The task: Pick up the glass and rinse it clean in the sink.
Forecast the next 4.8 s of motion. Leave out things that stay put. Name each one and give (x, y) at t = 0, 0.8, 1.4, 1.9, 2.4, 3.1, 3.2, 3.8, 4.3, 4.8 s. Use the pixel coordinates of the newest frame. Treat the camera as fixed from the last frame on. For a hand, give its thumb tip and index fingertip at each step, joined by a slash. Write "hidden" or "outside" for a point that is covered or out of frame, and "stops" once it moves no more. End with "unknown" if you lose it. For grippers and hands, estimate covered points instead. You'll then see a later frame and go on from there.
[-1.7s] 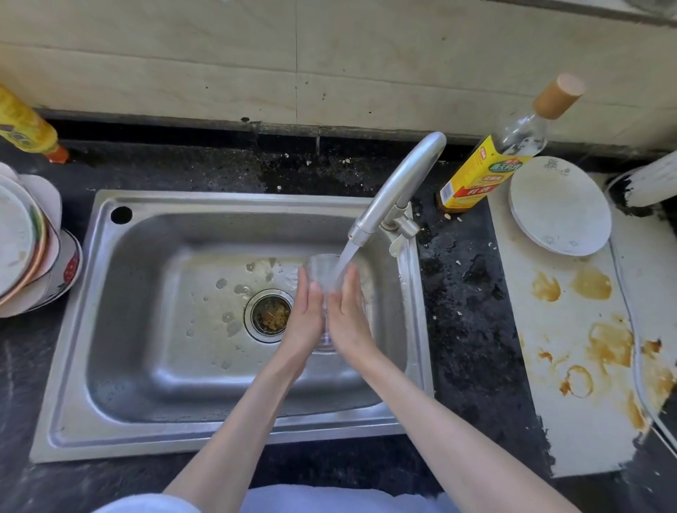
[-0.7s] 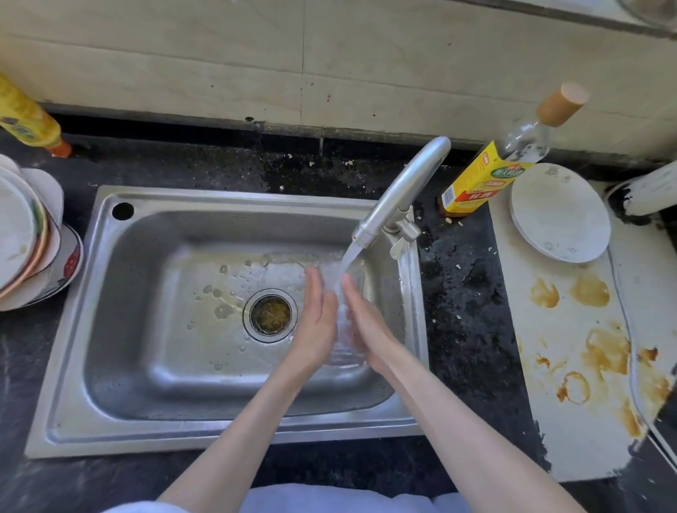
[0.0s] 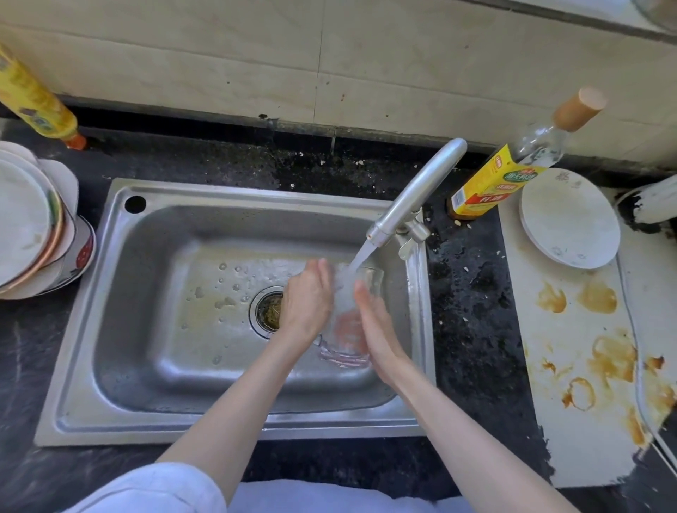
clear glass mug with handle: (348, 315) (355, 299) (359, 291) (350, 285) (330, 288) (345, 291) (343, 291) (343, 287) (329, 280) (344, 280)
left hand: (316, 258)/(322, 276) (336, 292)/(329, 306) (337, 307)/(335, 317) (334, 298)/(331, 277) (350, 314)/(323, 259) (352, 318)/(334, 262) (338, 317)/(328, 262) (330, 309)/(328, 298) (344, 292)/(335, 289) (351, 272)/(373, 274)
right hand: (353, 278)/(336, 299) (379, 263)/(363, 276) (385, 265)/(357, 273) (373, 258)/(340, 267) (360, 272)/(346, 284) (370, 287)/(373, 320) (372, 285)/(379, 318) (369, 282)/(374, 308) (386, 265)/(367, 280) (377, 258)/(348, 265)

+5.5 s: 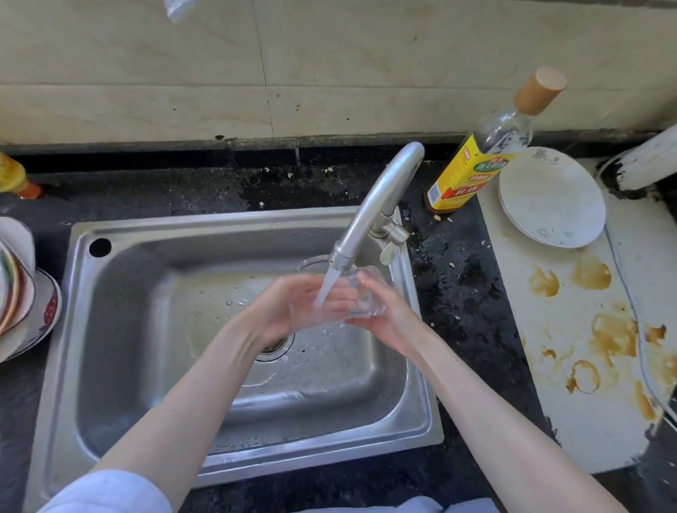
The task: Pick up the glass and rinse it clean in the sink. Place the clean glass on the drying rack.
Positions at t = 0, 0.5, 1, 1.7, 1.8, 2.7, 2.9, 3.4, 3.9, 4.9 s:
clear glass mug with handle: (335, 297) (345, 297) (337, 308) (339, 310) (340, 311) (345, 308) (343, 302) (338, 298) (329, 302) (344, 294)
left hand: (333, 284)/(359, 289) (358, 303)/(371, 307) (376, 323)/(399, 310) (371, 304)/(384, 315) (363, 307)/(379, 310) (384, 341)/(368, 349) (352, 308)/(353, 313) (339, 312)/(340, 311) (336, 312)/(342, 310) (341, 311)/(351, 308)
right hand: (352, 274)/(343, 282) (362, 267)/(352, 283) (357, 268)/(350, 285) (363, 270)/(356, 289) (360, 271)/(351, 296) (359, 286)/(343, 306) (364, 285)/(342, 297) (367, 278)/(341, 295) (383, 269)/(371, 261) (403, 270)/(352, 284)

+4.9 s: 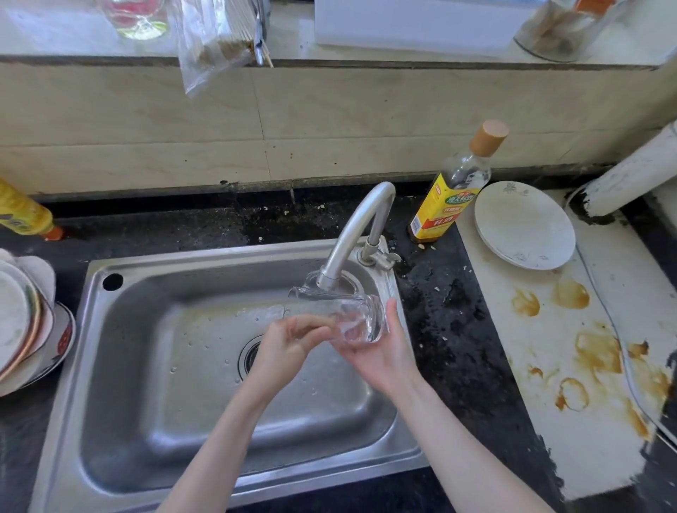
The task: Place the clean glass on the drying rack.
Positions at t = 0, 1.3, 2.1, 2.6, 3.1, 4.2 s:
clear glass mug with handle: (334, 316) (423, 416) hidden hidden hidden hidden
left hand: (331, 331)/(339, 327) (351, 433)/(348, 379) unknown
right hand: (387, 293)/(343, 308) (390, 441)/(436, 382) unknown

